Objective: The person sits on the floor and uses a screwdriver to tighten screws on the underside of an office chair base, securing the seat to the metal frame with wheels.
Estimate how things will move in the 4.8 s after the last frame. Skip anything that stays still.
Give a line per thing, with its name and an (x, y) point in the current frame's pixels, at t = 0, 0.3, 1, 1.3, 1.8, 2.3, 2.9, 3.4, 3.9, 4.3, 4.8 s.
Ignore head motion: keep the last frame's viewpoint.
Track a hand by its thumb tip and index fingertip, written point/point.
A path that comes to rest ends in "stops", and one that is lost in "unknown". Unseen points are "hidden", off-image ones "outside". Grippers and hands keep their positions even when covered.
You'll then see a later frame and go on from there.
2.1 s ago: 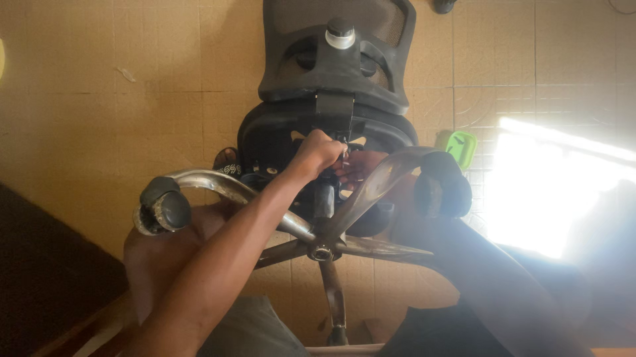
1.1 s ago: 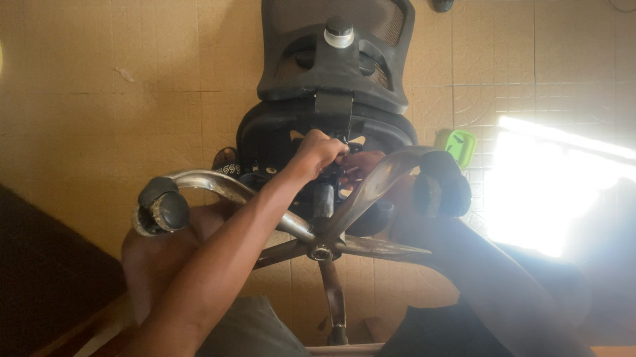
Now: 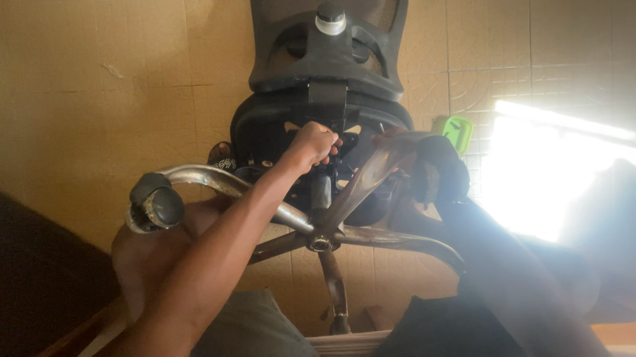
black office chair with chrome wheeled base: (322, 155) (322, 155) (328, 170) (324, 168) (339, 192) stops
silver hex key: (383, 130) hidden hidden hidden hidden hidden hidden hidden hidden hidden (463, 137)
black bolt: hidden hidden hidden hidden hidden hidden (371, 202) (373, 204) (378, 208) (366, 208) (418, 210)
left hand: (335, 135)/(339, 145) (333, 143)/(339, 150) (364, 157)/(349, 185) (364, 273)/(347, 288) (350, 221)/(353, 228) (338, 212)/(341, 218) (366, 197)/(370, 199) (376, 195)/(382, 187) (378, 200)/(379, 186) (353, 202)/(367, 193) (417, 225)/(414, 221)
right hand: (368, 163)/(366, 163) (375, 161)/(372, 161) (378, 179)/(377, 172) (378, 219)/(373, 208) (366, 199)/(367, 197) (372, 206)/(375, 203) (386, 187)/(394, 189) (379, 193)/(385, 194) (374, 200)/(369, 194) (372, 196)/(369, 195) (440, 142)/(437, 141)

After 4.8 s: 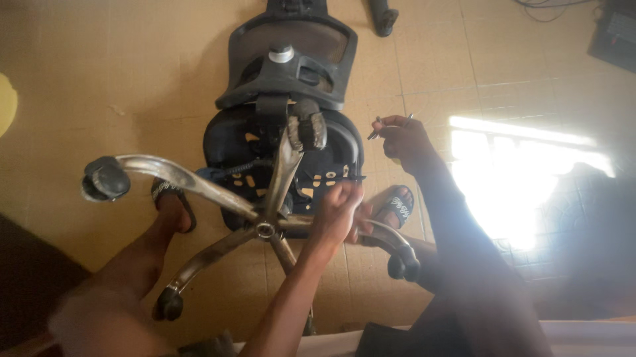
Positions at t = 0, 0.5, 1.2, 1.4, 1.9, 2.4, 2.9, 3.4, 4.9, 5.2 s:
silver hex key: (396, 119) (397, 46) (379, 47) (375, 48) (364, 48) (330, 89) (326, 168) (314, 136) (299, 147) (306, 146)
black bolt: (358, 178) (372, 67) (316, 30) (318, 27) hidden hidden hidden hidden hidden hidden
black bolt: (374, 134) (378, 60) (325, 32) (323, 28) hidden hidden hidden hidden hidden hidden
left hand: (359, 192)/(361, 194) (369, 71)/(371, 78) (317, 29)/(316, 37) (315, 37)/(316, 44) (323, 113)/(329, 117) (287, 88)/(286, 90) (301, 139)/(290, 139) (289, 143)/(285, 134) (300, 137)/(296, 142) (305, 150)/(306, 153)
right hand: (376, 124)/(377, 126) (391, 75)/(380, 61) (326, 40)/(337, 40) (330, 56)/(335, 55) (365, 48)/(362, 53) (337, 100)/(330, 97) (325, 132)/(319, 139) (324, 133)/(312, 134) (300, 159)/(302, 167) (308, 157)/(301, 160)

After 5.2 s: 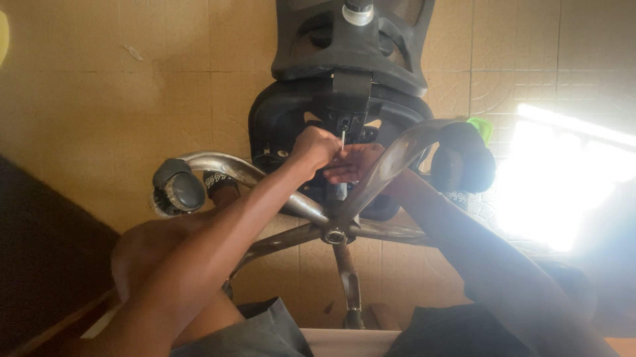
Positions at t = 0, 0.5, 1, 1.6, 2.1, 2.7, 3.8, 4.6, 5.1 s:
silver hex key: (343, 141) (347, 139) (346, 141) (344, 142) (344, 143) (347, 140) (367, 126) stops
left hand: (341, 145)/(341, 148) (338, 140)/(333, 136) (349, 137)/(343, 144) (341, 135)/(337, 148) (336, 145)/(333, 141) (341, 142)/(335, 143) (354, 143)/(356, 136) (358, 128)/(357, 128) (362, 125)/(357, 123)
right hand: (344, 154)/(335, 155) (349, 145)/(340, 148) (347, 146)/(340, 153) (355, 149)/(347, 133) (354, 148)/(355, 146) (358, 147)/(360, 145) (365, 133)/(359, 126) (380, 115)/(378, 113) (370, 117)/(368, 129)

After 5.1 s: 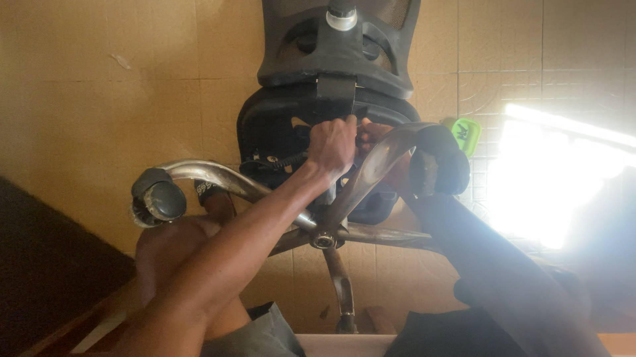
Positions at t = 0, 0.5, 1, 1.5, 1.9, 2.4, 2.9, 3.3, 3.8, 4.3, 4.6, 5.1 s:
silver hex key: (360, 129) (340, 131) (330, 141) (328, 144) (329, 142) (328, 147) (325, 145) (327, 142) (333, 143) (329, 142) (331, 144) (323, 145)
left hand: (353, 132)/(348, 130) (338, 128)/(333, 125) (319, 123)/(319, 124) (313, 129)/(307, 127) (312, 135)/(310, 145) (339, 106)/(324, 109) (339, 98)/(339, 104) (337, 95)/(337, 100) (339, 98)/(338, 109) (338, 92)/(339, 105) stops
right hand: (361, 125)/(359, 136) (349, 124)/(335, 125) (346, 154)/(338, 154) (339, 148)/(328, 146) (337, 149)/(329, 139) (336, 144)/(322, 145) (333, 145)/(323, 146) (329, 141)/(323, 144) (324, 148)/(333, 154) (328, 138)/(320, 144) stops

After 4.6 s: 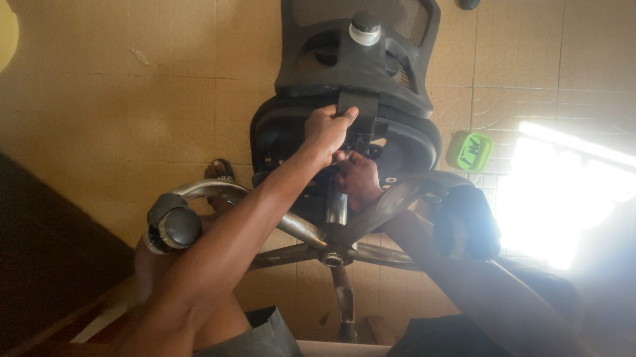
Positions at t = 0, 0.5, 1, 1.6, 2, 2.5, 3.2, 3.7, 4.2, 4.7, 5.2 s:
silver hex key: (343, 157) (334, 158) (336, 160) (335, 160) (330, 163) (336, 162) (336, 161) (337, 162) (345, 152) (343, 167) (347, 162)
left hand: (355, 107)/(355, 118) (353, 107)/(351, 117) (355, 106)/(345, 126) (355, 103)/(347, 120) (356, 105)/(341, 124) (354, 112)/(348, 124) (353, 111)/(347, 126) (352, 113)/(347, 126) (347, 111)/(348, 120) (338, 132)/(319, 121) (346, 168)/(340, 171)
right hand: (338, 152)/(334, 160) (342, 155)/(334, 156) (347, 153)/(336, 159) (342, 152)/(335, 159) (345, 151)/(336, 157) (341, 156)/(334, 160) (344, 152)/(332, 159) (344, 156)/(341, 159) (349, 149)/(346, 156) (352, 168)/(347, 174) (348, 182)/(337, 184)

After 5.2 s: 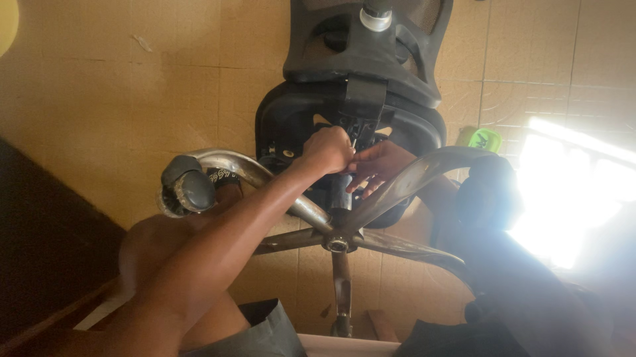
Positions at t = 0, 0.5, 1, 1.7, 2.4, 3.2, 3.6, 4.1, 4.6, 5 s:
silver hex key: (353, 149) (353, 145) (356, 165) (357, 150) (358, 152) (354, 151) (350, 149) (365, 126) (380, 102) (393, 81)
left hand: (351, 155)/(345, 159) (349, 150)/(340, 150) (349, 150)/(341, 147) (346, 144)/(338, 145) (354, 145)/(340, 145) (350, 134)/(340, 147) (361, 108)/(328, 96) (370, 95)/(351, 104) (369, 99)/(349, 105) (356, 77)/(346, 98)
right hand: (353, 169)/(343, 171) (358, 167)/(346, 168) (354, 161)/(347, 162) (350, 156)/(351, 163) (355, 148)/(361, 160) (344, 160)/(354, 166) (353, 150)/(359, 168) (397, 120)/(394, 129) (394, 94)/(387, 102) (401, 87)/(396, 90)

